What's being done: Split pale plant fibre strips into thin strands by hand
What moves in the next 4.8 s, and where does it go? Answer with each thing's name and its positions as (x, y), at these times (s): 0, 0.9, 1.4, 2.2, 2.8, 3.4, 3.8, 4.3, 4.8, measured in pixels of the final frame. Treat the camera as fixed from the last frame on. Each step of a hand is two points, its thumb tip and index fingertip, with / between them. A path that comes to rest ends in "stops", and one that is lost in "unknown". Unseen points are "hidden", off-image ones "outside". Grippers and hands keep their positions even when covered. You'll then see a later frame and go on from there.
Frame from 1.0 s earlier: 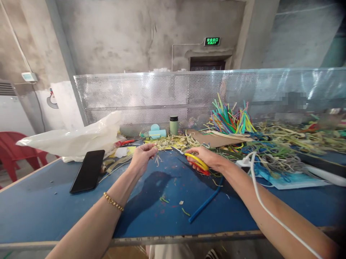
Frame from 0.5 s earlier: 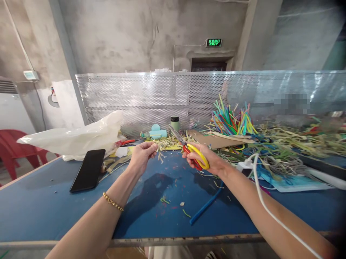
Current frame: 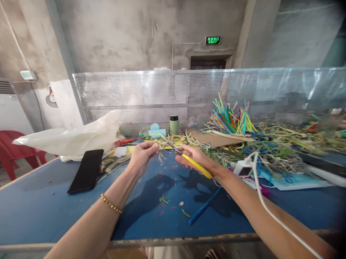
scissors with yellow and red handles: (185, 155) (185, 156) (185, 156) (185, 155) (185, 156) (190, 175) stops
small frayed pale fibre strip: (160, 152) (161, 152) (161, 152) (160, 151) (158, 151) (159, 155) (172, 156) stops
left hand: (161, 145)/(159, 146) (162, 146)/(160, 146) (162, 146)/(160, 146) (161, 145)/(159, 147) (160, 145)/(158, 146) (166, 149)/(163, 149) (174, 158)/(172, 159) (173, 159)/(172, 161) (172, 156)/(170, 158)
right hand: (175, 161)/(175, 155) (174, 159)/(176, 156) (175, 161)/(175, 155) (176, 160)/(176, 156) (176, 159)/(177, 155) (190, 172)/(188, 170) (175, 153)/(175, 156) (174, 156)/(175, 159) (172, 155)/(174, 160)

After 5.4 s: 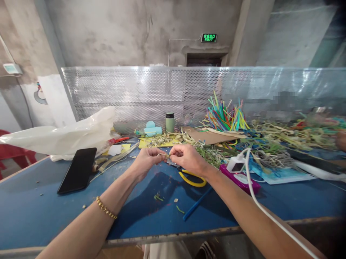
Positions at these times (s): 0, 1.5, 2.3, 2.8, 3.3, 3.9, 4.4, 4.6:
scissors with yellow and red handles: (187, 174) (186, 158) (178, 159) (176, 158) (186, 161) (189, 172) stops
small frayed pale fibre strip: (167, 156) (153, 146) (154, 147) (155, 149) (156, 148) (165, 151) (169, 154) (170, 154)
left hand: (169, 157)/(168, 157) (155, 148)/(154, 151) (155, 147)/(152, 152) (157, 150)/(156, 154) (157, 147)/(155, 151) (164, 154)/(163, 151) (173, 158)/(172, 162) (173, 162)/(173, 165)
right hand: (172, 159)/(172, 161) (183, 164)/(184, 162) (169, 162)/(171, 157) (167, 160)/(169, 158) (178, 157)/(182, 154) (168, 151)/(169, 150) (171, 149)/(175, 154) (169, 153)/(174, 157)

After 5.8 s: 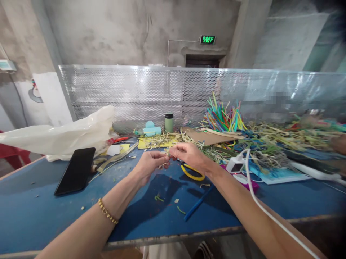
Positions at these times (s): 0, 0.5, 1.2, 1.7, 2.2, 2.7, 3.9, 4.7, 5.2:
left hand: (173, 158)/(170, 161) (172, 159)/(169, 161) (169, 158)/(166, 160) (169, 154)/(166, 157) (165, 152)/(160, 156) (172, 162)/(165, 165) (169, 157)/(164, 163) (165, 160)/(165, 162) (171, 158)/(168, 162)
right hand: (169, 150)/(171, 157) (170, 148)/(171, 153) (169, 155)/(168, 157) (167, 156)/(168, 159) (170, 156)/(170, 158) (166, 166)/(170, 169) (165, 164)/(168, 169) (167, 157)/(171, 158) (168, 155)/(172, 156)

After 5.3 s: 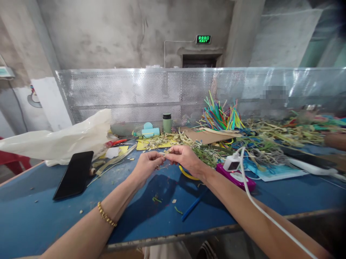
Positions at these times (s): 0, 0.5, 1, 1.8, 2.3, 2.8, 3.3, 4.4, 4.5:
small frayed pale fibre strip: (164, 155) (166, 156) (170, 159) (168, 162) (162, 157) (153, 150) (161, 155) (155, 150) (153, 150)
left hand: (168, 158)/(165, 162) (167, 155)/(167, 161) (169, 166)/(172, 167) (170, 166)/(167, 169) (165, 156)/(161, 161) (157, 150)/(154, 155) (163, 155)/(160, 159) (156, 151)/(155, 155) (154, 150)/(154, 153)
right hand: (165, 156)/(168, 159) (169, 152)/(173, 155) (172, 153)/(175, 156) (169, 159)/(172, 162) (163, 162)/(167, 166) (173, 166)/(172, 167) (162, 163)/(167, 168) (181, 150)/(181, 155) (184, 158)/(186, 161)

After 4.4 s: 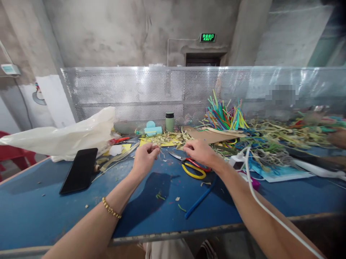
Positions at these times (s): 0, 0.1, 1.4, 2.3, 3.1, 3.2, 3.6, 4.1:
scissors with yellow and red handles: (189, 165) (189, 165) (172, 156) (172, 160) (195, 163) (195, 166) (199, 164) (199, 164)
small frayed pale fibre strip: (159, 149) (157, 148) (135, 130) (138, 129) (150, 140) (155, 144) (167, 153) (164, 153)
left hand: (159, 150)/(158, 153) (157, 148)/(157, 152) (139, 134)/(139, 135) (143, 133)/(142, 132) (155, 142)/(152, 144) (159, 146)/(156, 147) (170, 156)/(166, 155) (169, 154)/(163, 158)
right hand: (184, 149)/(185, 154) (187, 157)/(189, 160) (162, 160)/(166, 155) (163, 165)/(165, 161) (193, 163)/(195, 161) (192, 161)/(195, 159) (168, 157)/(168, 160) (168, 157)/(168, 162)

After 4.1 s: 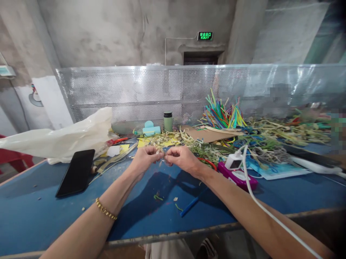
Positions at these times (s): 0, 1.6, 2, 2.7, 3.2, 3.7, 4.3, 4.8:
right hand: (165, 157)/(166, 161) (167, 164)/(170, 168) (163, 165)/(166, 170) (164, 166)/(167, 172) (126, 158)/(130, 159) (121, 153)/(119, 153) (121, 156)/(118, 155) (121, 157)/(119, 156)

